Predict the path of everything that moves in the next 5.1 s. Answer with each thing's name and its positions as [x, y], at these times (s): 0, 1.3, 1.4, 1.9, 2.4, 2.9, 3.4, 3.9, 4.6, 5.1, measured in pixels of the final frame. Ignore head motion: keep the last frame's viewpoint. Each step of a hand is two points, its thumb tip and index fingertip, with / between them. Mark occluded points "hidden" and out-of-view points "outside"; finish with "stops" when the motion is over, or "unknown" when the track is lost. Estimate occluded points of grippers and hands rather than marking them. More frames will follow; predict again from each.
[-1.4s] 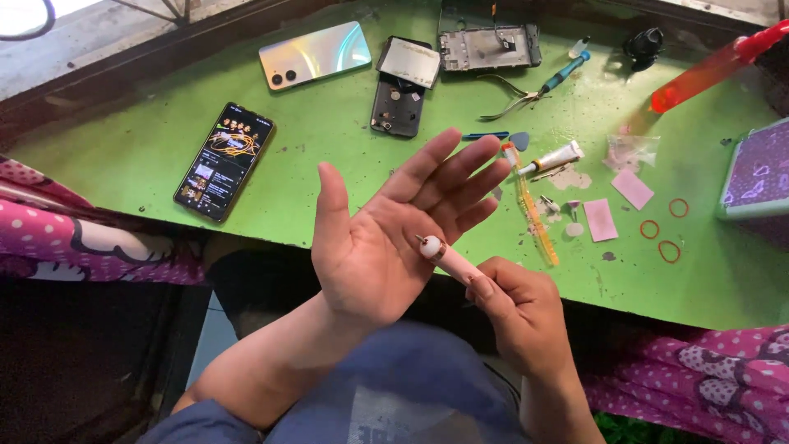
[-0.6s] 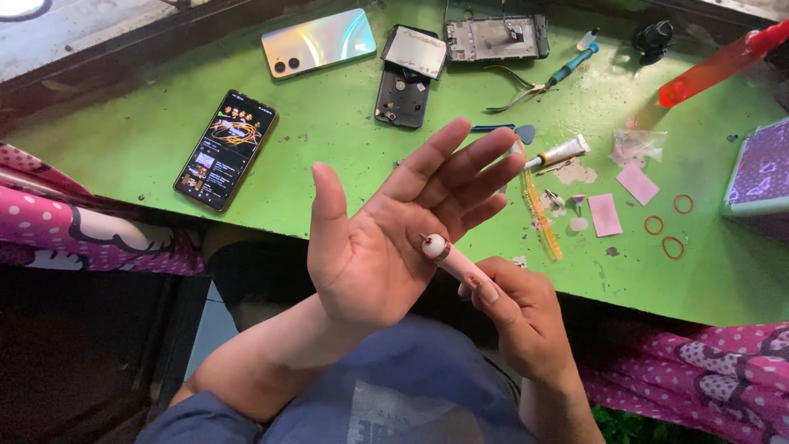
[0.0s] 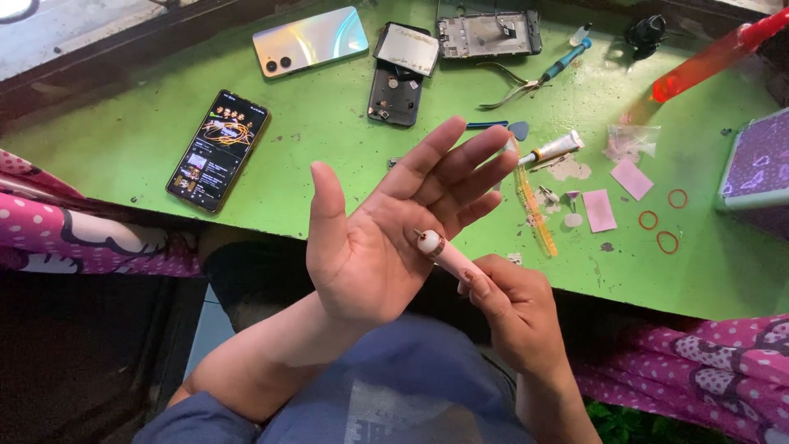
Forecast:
pink pen-shaped rotary tool: [469, 273] [468, 270] [471, 267] [477, 281] [493, 243] [534, 214] [514, 209] [534, 213] [590, 285] [581, 335]
small phone circuit board: hidden hidden hidden [416, 170] [416, 170] [416, 170] [407, 172] [419, 171] [460, 199] [470, 226]
left hand: [313, 171]/[464, 125] [321, 175]/[455, 121] [366, 179]/[452, 140] [444, 240]/[474, 237] [432, 211]/[445, 190] [414, 199]/[398, 154] [413, 185]/[402, 161] [417, 160]/[429, 151] [424, 189]/[461, 169] [429, 219]/[480, 171]
right hand: [474, 275]/[463, 297] [477, 275]/[460, 294] [480, 273]/[464, 295] [472, 293]/[482, 320] [497, 286]/[511, 238] [517, 199]/[506, 191] [488, 196]/[486, 180] [527, 208]/[516, 195] [572, 278]/[569, 241] [570, 335]/[583, 294]

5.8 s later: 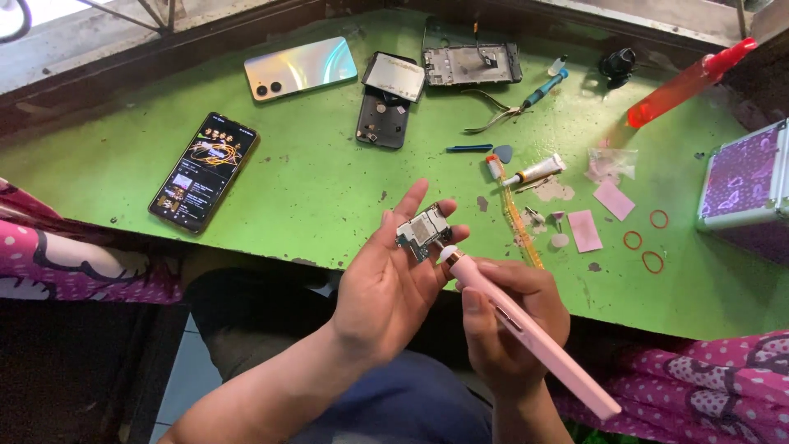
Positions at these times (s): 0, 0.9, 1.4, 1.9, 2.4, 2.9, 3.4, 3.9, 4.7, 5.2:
pink pen-shaped rotary tool: [528, 332] [518, 276] [515, 274] [508, 285] [473, 314] [476, 314] [485, 329] [540, 348] [512, 277] [502, 257]
small phone circuit board: [424, 232] [423, 227] [422, 226] [421, 225] [420, 223] [422, 224] [427, 229] [438, 243] [426, 282] [385, 218]
left hand: [388, 213]/[427, 183] [381, 209]/[445, 195] [382, 205]/[445, 193] [377, 202]/[442, 191] [378, 203]/[440, 189] [379, 204]/[440, 188] [380, 210]/[445, 190] [395, 225]/[451, 189] [382, 217]/[436, 252] [348, 193]/[398, 150]
right hand: [472, 288]/[486, 269] [461, 253]/[461, 237] [456, 248]/[457, 232] [451, 256]/[453, 238] [427, 273]/[441, 259] [430, 275]/[445, 261] [437, 291]/[452, 276] [507, 337]/[525, 293] [446, 275]/[477, 241] [459, 218]/[474, 197]

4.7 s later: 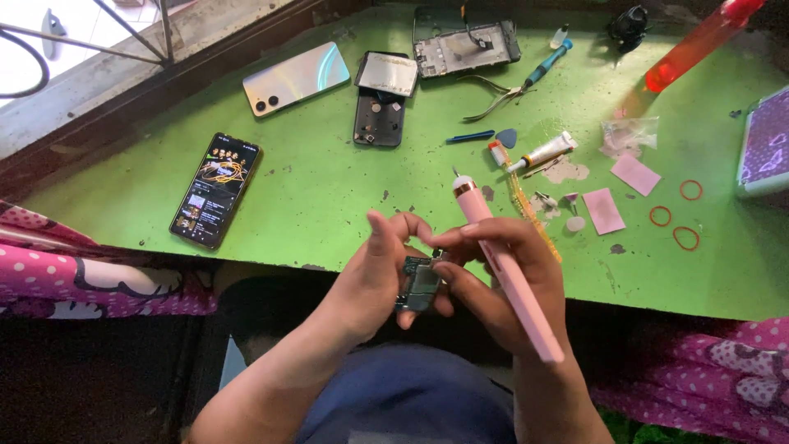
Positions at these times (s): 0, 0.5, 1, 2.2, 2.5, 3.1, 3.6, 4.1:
pink pen-shaped rotary tool: [509, 271] [486, 253] [499, 306] [510, 293] [510, 296] [509, 299] [516, 302] [521, 310]
small phone circuit board: [420, 282] [367, 222] [342, 229] [374, 204] [378, 207] [378, 211] [383, 212] [388, 219]
left hand: [366, 221]/[435, 250] [327, 200]/[377, 151] [280, 194]/[372, 148] [328, 167]/[407, 134] [338, 172]/[408, 136] [336, 175]/[409, 139] [343, 177]/[413, 141] [350, 185]/[420, 146]
right hand: [441, 273]/[469, 236] [440, 216]/[452, 193] [462, 287]/[465, 264] [469, 262]/[471, 244] [471, 262]/[476, 250] [467, 270]/[476, 255] [472, 272]/[480, 257] [477, 277]/[482, 265]

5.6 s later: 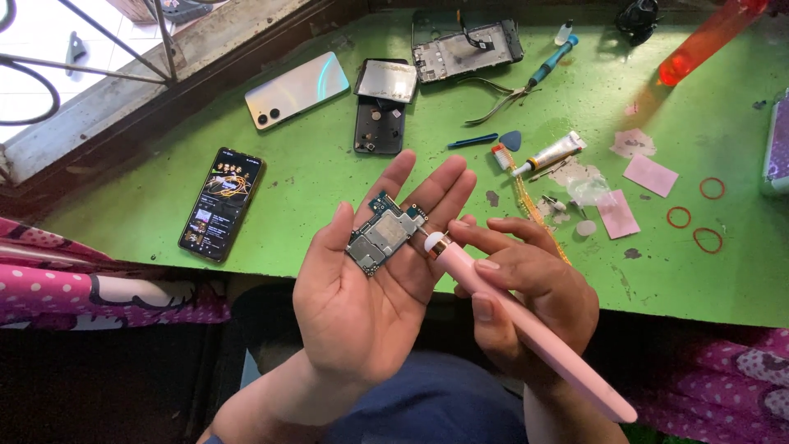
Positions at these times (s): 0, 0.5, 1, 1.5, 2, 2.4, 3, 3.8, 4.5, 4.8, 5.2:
pink pen-shaped rotary tool: [529, 326] [544, 322] [510, 317] [508, 316] [511, 314] [510, 312] [514, 314] [506, 217] [520, 224] [518, 225] [510, 225]
small phone circuit board: [385, 234] [389, 233] [389, 247] [391, 248] [397, 248] [394, 246] [393, 248] [369, 202] [406, 207] stops
left hand: [350, 205]/[415, 156] [340, 204]/[431, 162] [343, 210]/[437, 182] [347, 210]/[444, 188] [355, 210]/[449, 189] [353, 210]/[448, 187] [349, 211]/[444, 186] [343, 186]/[373, 170] [426, 224]/[407, 196] [425, 225]/[406, 193] [415, 229]/[387, 192]
right hand: [481, 289]/[487, 277] [502, 300]/[514, 270] [452, 282]/[470, 269] [448, 280]/[468, 264] [453, 281]/[470, 264] [451, 278]/[472, 261] [455, 282]/[473, 263] [509, 211]/[487, 193] [513, 225]/[511, 207] [507, 226]/[508, 208] [493, 223]/[498, 205]

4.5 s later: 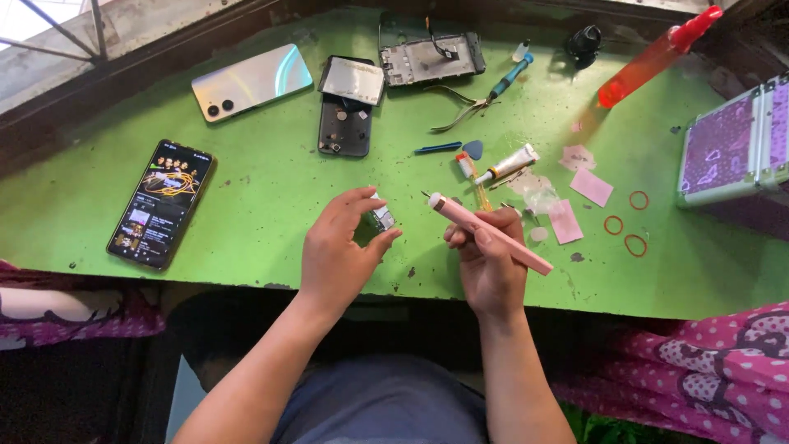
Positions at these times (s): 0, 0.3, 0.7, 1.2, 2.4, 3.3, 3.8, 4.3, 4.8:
pink pen-shaped rotary tool: [489, 233] [486, 234] [479, 233] [477, 239] [441, 252] [442, 253] [441, 253] [437, 245] [442, 244]
left hand: [400, 232]/[381, 203] [398, 233]/[379, 200] [387, 236]/[358, 199] [383, 237]/[365, 207] [387, 278]/[373, 226] stops
right hand: [483, 234]/[480, 217] [477, 235]/[477, 217] [464, 231]/[467, 214] [456, 238]/[463, 223] [424, 253]/[429, 236] [429, 253]/[428, 237] [427, 254]/[426, 237] [418, 243]/[420, 228] [427, 240]/[428, 224]

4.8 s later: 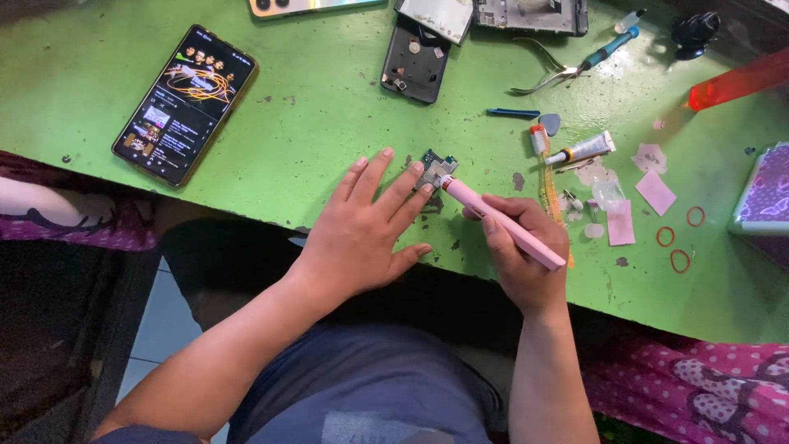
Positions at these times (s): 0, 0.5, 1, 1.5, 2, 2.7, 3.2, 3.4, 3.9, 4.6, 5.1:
pink pen-shaped rotary tool: [502, 223] [505, 222] [503, 216] [507, 216] [513, 221] [511, 223] [511, 222] [523, 224] [555, 227] [547, 235] [555, 234]
small phone circuit board: [434, 171] [435, 171] [434, 170] [435, 171] [435, 171] [436, 170] [435, 170] [435, 170] [431, 175] [458, 182] [471, 177]
left hand: [432, 246]/[429, 186] [434, 247]/[428, 187] [434, 246]/[430, 186] [432, 246]/[430, 186] [430, 242]/[430, 186] [429, 241]/[431, 185] [429, 241]/[432, 185] [430, 242]/[431, 186] [430, 237]/[432, 189] [451, 212]/[449, 179] [480, 202]/[480, 199]
right hand: [488, 216]/[489, 197] [490, 215]/[491, 197] [487, 206]/[485, 188] [489, 207]/[489, 191] [498, 213]/[497, 196] [497, 217]/[496, 201] [498, 216]/[497, 199] [504, 212]/[505, 197] [543, 217]/[535, 208] [539, 226]/[528, 212] [563, 233]/[545, 221]

